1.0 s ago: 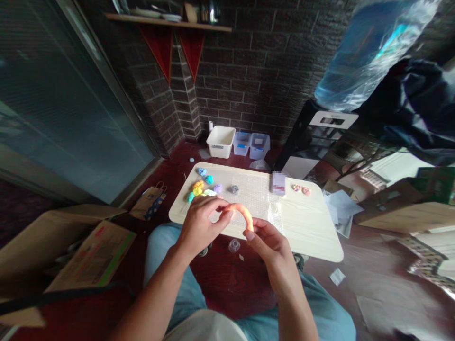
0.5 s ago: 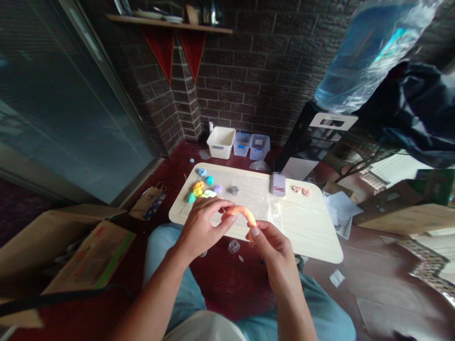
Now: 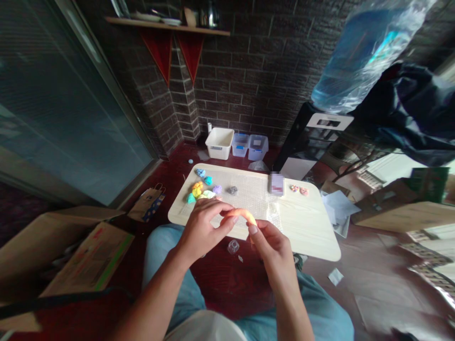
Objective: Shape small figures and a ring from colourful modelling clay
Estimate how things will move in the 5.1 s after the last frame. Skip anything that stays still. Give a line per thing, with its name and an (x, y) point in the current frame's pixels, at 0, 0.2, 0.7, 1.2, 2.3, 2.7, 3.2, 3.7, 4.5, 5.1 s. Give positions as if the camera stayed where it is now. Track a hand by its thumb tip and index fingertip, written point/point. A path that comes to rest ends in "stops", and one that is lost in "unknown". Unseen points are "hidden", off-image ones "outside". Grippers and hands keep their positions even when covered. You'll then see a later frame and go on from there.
orange clay rope / ring: (245, 213) (246, 214) (249, 215) (250, 215) (249, 218) (249, 218) (249, 215) (248, 206) stops
left hand: (235, 216)/(235, 213) (238, 218)/(237, 216) (242, 215)/(244, 211) (242, 214)/(243, 212) (247, 221)/(248, 214) (246, 220)/(248, 215) (246, 216)/(246, 209) (233, 206)/(239, 202) (236, 211)/(237, 214) (238, 221)/(240, 220)
right hand: (251, 225)/(248, 229) (256, 224)/(252, 230) (256, 224)/(253, 226) (254, 224)/(250, 217) (254, 227)/(251, 220) (255, 227)/(254, 215) (258, 224)/(255, 217) (267, 217)/(264, 214) (265, 218)/(259, 212) (263, 220)/(258, 222)

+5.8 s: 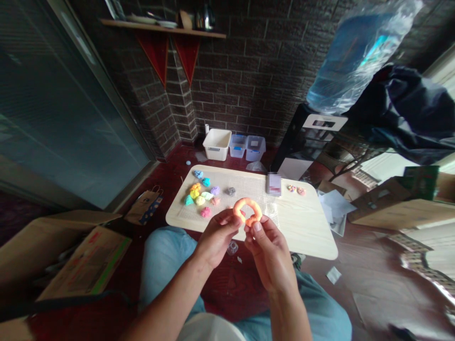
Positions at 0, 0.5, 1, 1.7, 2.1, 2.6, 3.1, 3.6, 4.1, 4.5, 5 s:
orange clay rope / ring: (247, 210) (249, 210) (252, 209) (255, 209) (253, 213) (246, 222) (245, 226) (243, 228) (247, 220) (247, 223) (248, 225)
left hand: (242, 219)/(242, 217) (245, 216)/(246, 215) (248, 219)/(251, 219) (251, 225)/(246, 208) (246, 220)/(250, 214) (242, 213)/(243, 214) (243, 216)/(245, 213) (244, 217)/(245, 216) (243, 209)/(242, 206) (248, 214)/(250, 209) (249, 215)/(252, 208)

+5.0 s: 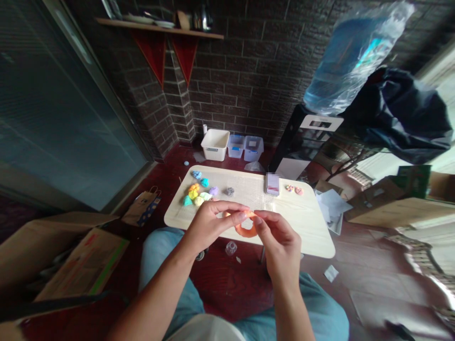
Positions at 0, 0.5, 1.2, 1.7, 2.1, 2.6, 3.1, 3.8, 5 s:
orange clay rope / ring: (247, 224) (246, 226) (246, 222) (244, 215) (244, 212) (253, 208) (251, 210) (249, 213) (249, 213)
short orange clay piece: (227, 214) (227, 214) (227, 214) (227, 214) (227, 214) (227, 214) (227, 214) (222, 215) (232, 226)
left hand: (247, 215)/(251, 208) (247, 215)/(250, 209) (242, 210)/(246, 207) (238, 205)/(242, 203) (237, 205)/(241, 200) (227, 207)/(227, 207) (232, 211)/(229, 207) (223, 197)/(226, 209) (220, 198)/(233, 185)
right hand: (256, 219)/(255, 217) (254, 219)/(252, 216) (256, 216)/(253, 212) (259, 214)/(256, 206) (254, 217)/(252, 212) (259, 208)/(257, 209) unknown

